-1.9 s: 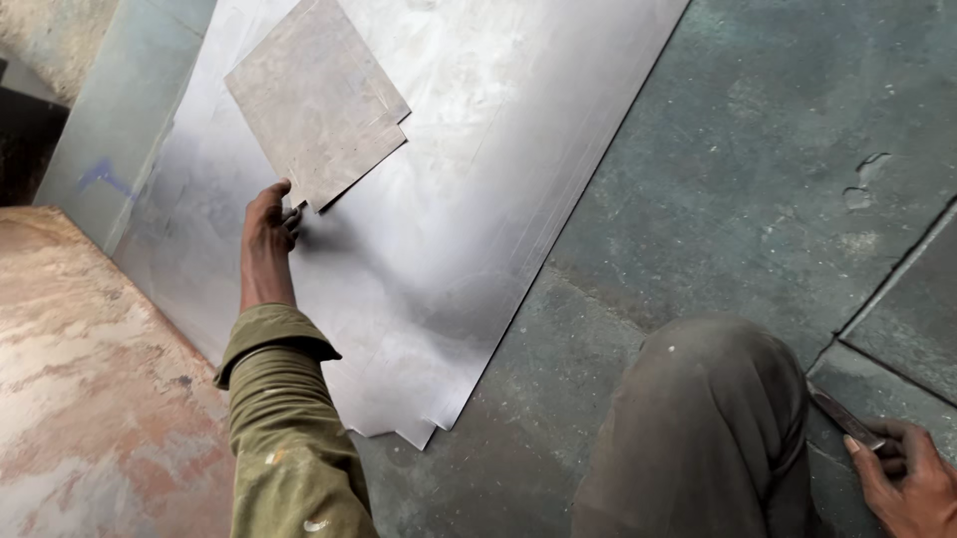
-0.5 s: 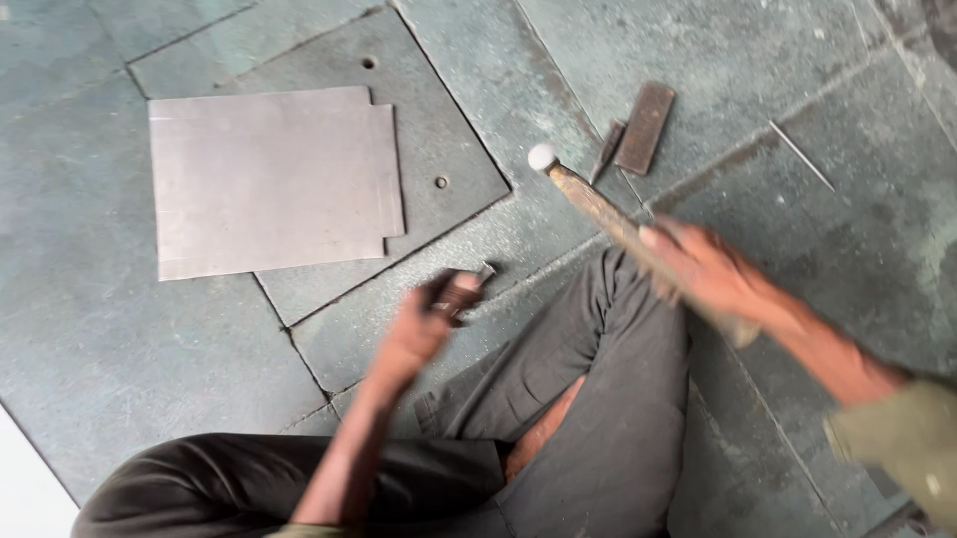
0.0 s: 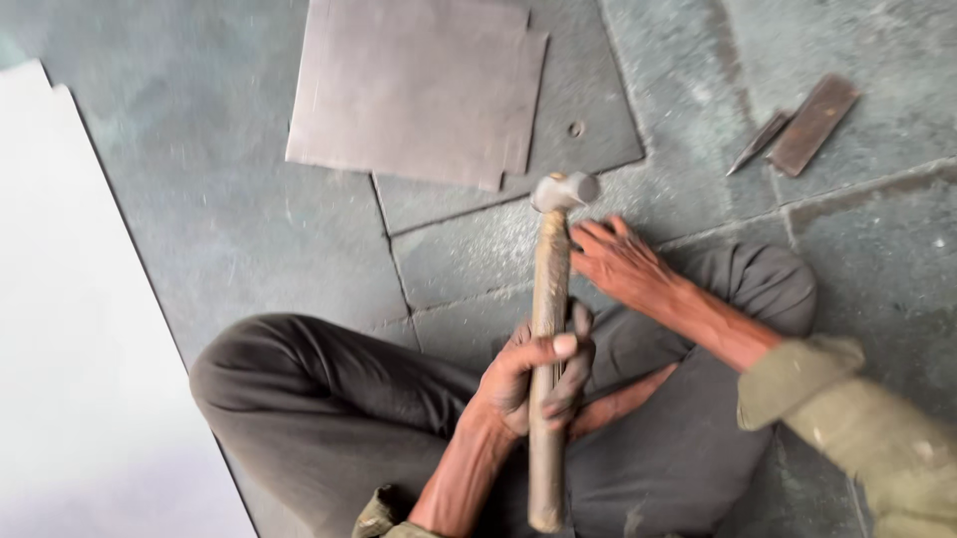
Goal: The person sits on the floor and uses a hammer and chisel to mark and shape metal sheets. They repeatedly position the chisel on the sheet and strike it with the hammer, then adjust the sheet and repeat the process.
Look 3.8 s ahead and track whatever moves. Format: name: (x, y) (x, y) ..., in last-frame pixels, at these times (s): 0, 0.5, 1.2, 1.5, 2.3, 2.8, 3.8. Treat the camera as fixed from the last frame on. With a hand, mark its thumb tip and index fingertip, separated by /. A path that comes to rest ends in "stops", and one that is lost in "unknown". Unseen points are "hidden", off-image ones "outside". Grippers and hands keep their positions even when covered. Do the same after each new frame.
wooden-handled ball-peen hammer: (550, 321) (515, 341) (529, 313) (521, 309) (530, 322) stops
flat steel chisel: (571, 287) (580, 321) (528, 317) (537, 323) (525, 291) (542, 283) (522, 281)
left hand: (564, 335)/(575, 327) (544, 340)/(543, 345) (556, 349)/(525, 326) (556, 349)/(524, 324) (564, 363)/(531, 335) (559, 351)/(527, 329) (559, 358)/(521, 332)
right hand: (587, 257)/(570, 243) (573, 328)/(567, 302) (519, 307)/(514, 290) (528, 318)/(525, 299) (527, 305)/(520, 286) (528, 288)/(523, 270) (524, 293)/(516, 271)

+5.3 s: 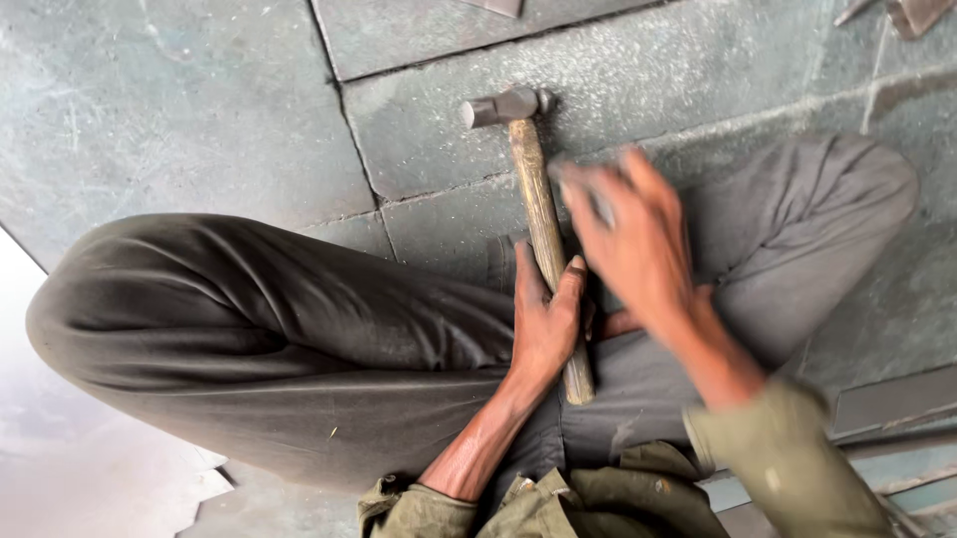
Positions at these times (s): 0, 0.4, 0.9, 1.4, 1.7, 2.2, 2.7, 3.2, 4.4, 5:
wooden-handled ball-peen hammer: (543, 227) (563, 225) (565, 211) (573, 204) (578, 198) (574, 204) (569, 210) (569, 202) (567, 220) (566, 207)
flat steel chisel: (586, 194) (651, 181) (604, 246) (600, 194) (617, 157) (601, 185) (584, 205) (635, 215) (590, 230) (645, 199)
left hand: (581, 265)/(563, 255) (584, 279)/(548, 231) (595, 274)/(550, 221) (603, 283)/(549, 224) (603, 273)/(551, 219) (607, 271)/(553, 215) (604, 280)/(544, 222) (597, 274)/(546, 224) (598, 281)/(549, 227) (590, 265)/(542, 217)
right hand: (568, 198)/(561, 171) (637, 191)/(635, 168) (610, 267)/(598, 234) (601, 238)/(595, 205) (604, 190)/(601, 159) (595, 201)/(590, 167) (588, 221)/(581, 187) (609, 226)/(610, 194) (587, 229)/(576, 194) (644, 205)/(648, 186)

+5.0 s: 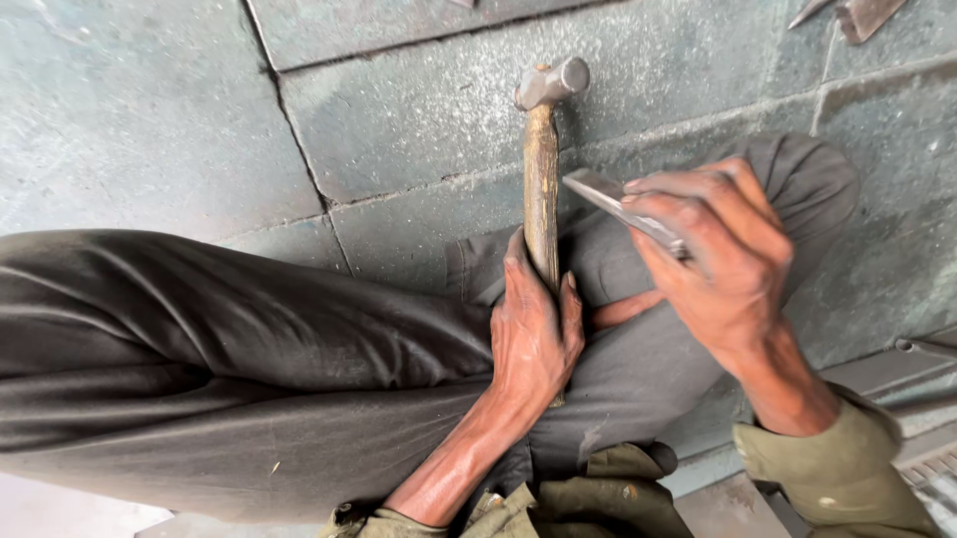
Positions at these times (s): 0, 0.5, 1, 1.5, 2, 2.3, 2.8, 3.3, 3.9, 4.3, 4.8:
flat steel chisel: (625, 212) (578, 199) (572, 223) (593, 228) (585, 151) (623, 86) (588, 113) (673, 80) (629, 59) stops
right hand: (626, 222)/(633, 204) (601, 218)/(600, 189) (588, 203)/(578, 180) (597, 193)/(583, 161) (592, 175)/(588, 148) (615, 121)/(668, 55) (591, 123)/(608, 35) (646, 110)/(676, 30) (580, 165)/(573, 159) (608, 162)/(599, 147) (619, 103)/(658, 59)

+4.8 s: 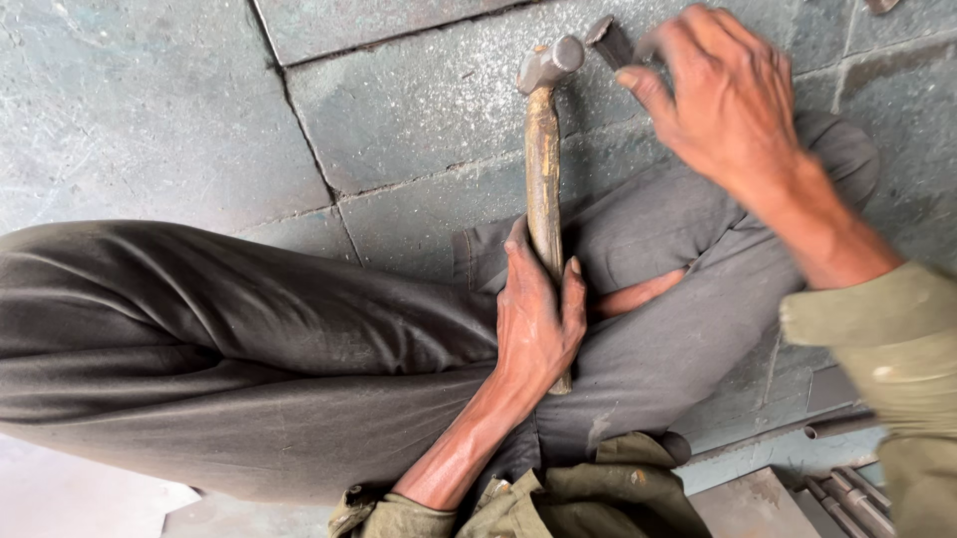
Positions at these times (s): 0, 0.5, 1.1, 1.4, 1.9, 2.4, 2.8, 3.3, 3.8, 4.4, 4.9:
wooden-handled ball-peen hammer: (544, 206) (538, 206) (537, 210) (539, 215) (544, 206) (539, 208) (530, 216) (514, 220) (500, 219) (497, 199) (503, 191)
flat steel chisel: (615, 48) (628, 178) (581, 132) (617, 124) (589, 165) (610, 37) (607, 29) (567, 81) (713, 26) (760, 39) (760, 39)
left hand: (571, 265)/(522, 213) (566, 261)/(518, 210) (567, 266)/(516, 215) (568, 263)/(516, 211) (571, 261)/(528, 207) (565, 266)/(534, 217) (560, 258)/(539, 225) (552, 252)/(539, 249) (546, 252)/(527, 253) (535, 228)/(521, 231) (540, 220)/(524, 222)
right hand: (622, 96)/(660, 49) (612, 200)/(626, 168) (570, 173)/(571, 140) (581, 158)/(597, 118) (570, 141)/(589, 92) (582, 98)/(609, 50) (582, 84)/(607, 43) (552, 123)/(569, 88) (768, 65)/outside outside outside

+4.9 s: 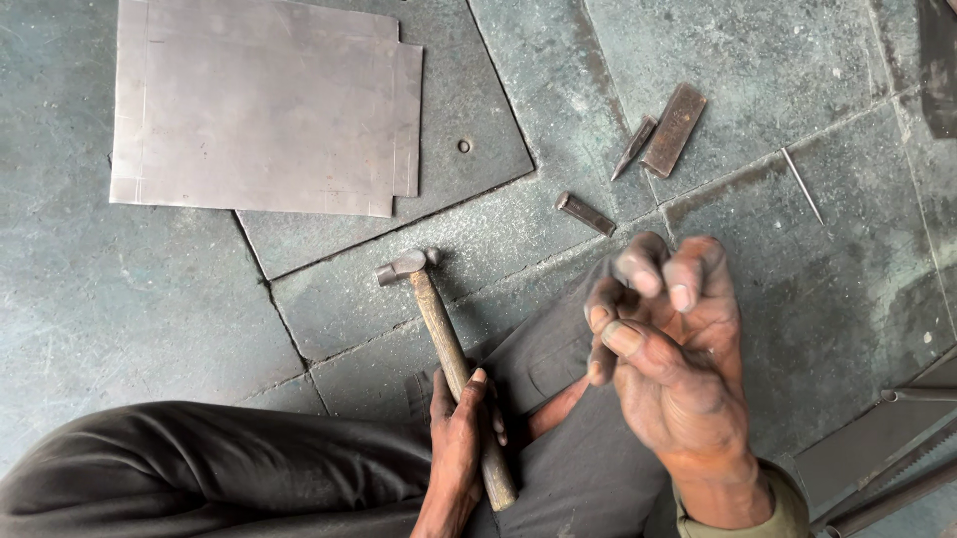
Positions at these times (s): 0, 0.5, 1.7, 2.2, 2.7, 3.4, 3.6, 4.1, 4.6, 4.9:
wooden-handled ball-peen hammer: (450, 362) outside (631, 260) (484, 164) (453, 154) (536, 180) (537, 172) (539, 149) (451, 196) (518, 257)
notched silver metal sheet: (263, 105) (263, 105) (263, 105) (252, 99) (262, 109) (276, 139) (260, 129) (289, 123) (258, 167) (225, 137)
left hand: (479, 375)/(473, 381) (298, 536)/(279, 529) (313, 252)/(291, 268) (335, 151)/(304, 74) (325, 117)/(290, 64) (332, 217)/(327, 144) (351, 234)/(325, 145) (340, 214)/(329, 122) (342, 228)/(339, 127) (321, 230)/(328, 122)
right hand: (619, 337)/(674, 309) (582, 281)/(595, 259) (569, 297)/(560, 288) (544, 213)/(526, 173) (531, 176)/(504, 153) (563, 186)/(530, 203) (565, 177)/(539, 236) (556, 202)/(554, 138) (524, 212)/(488, 194) (543, 213)/(532, 210)

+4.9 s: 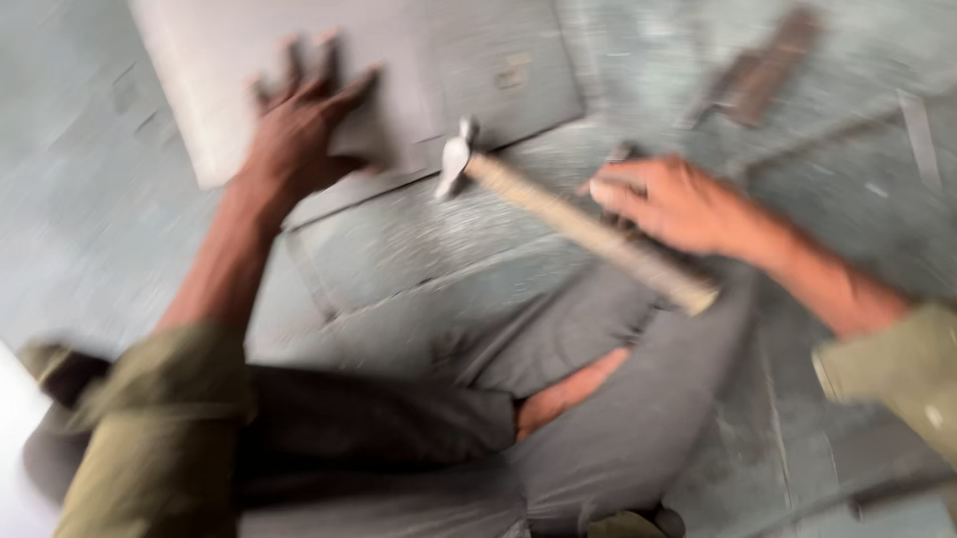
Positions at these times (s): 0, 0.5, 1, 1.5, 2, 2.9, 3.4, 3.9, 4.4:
wooden-handled ball-peen hammer: (576, 224) (679, 248) (679, 248) (679, 248) (772, 62) (670, 131) (708, 133) (666, 193) (701, 155)
flat steel chisel: (625, 155) (677, 171) (576, 118) (421, 37) (447, 63) (462, 82) (472, 92) hidden hidden
pointed steel punch: (721, 90) (721, 90) (752, 112) (457, 76) (477, 78) (488, 104) (495, 96) hidden hidden
notched silver metal sheet: (284, 75) (377, 24) (377, 24) (377, 24) (377, 24) (377, 24) (377, 24) (424, 102) (439, 98)
left hand: (372, 180)/(385, 66) (627, 175)/(648, 142) (702, 108)/(697, 94) (411, 60)/(407, 54) (460, 62)/(454, 65) (475, 84)/(464, 83) (480, 88)/(472, 80) (394, 58)/(392, 36) unknown
right hand: (604, 178)/(592, 173) (716, 239)/(709, 231) (730, 285)/(709, 243) (610, 262)/(611, 203) (656, 104)/(699, 31) (675, 171)/(683, 99) (706, 179)/(719, 104) (649, 196)/(652, 126) (698, 122)/(699, 74)

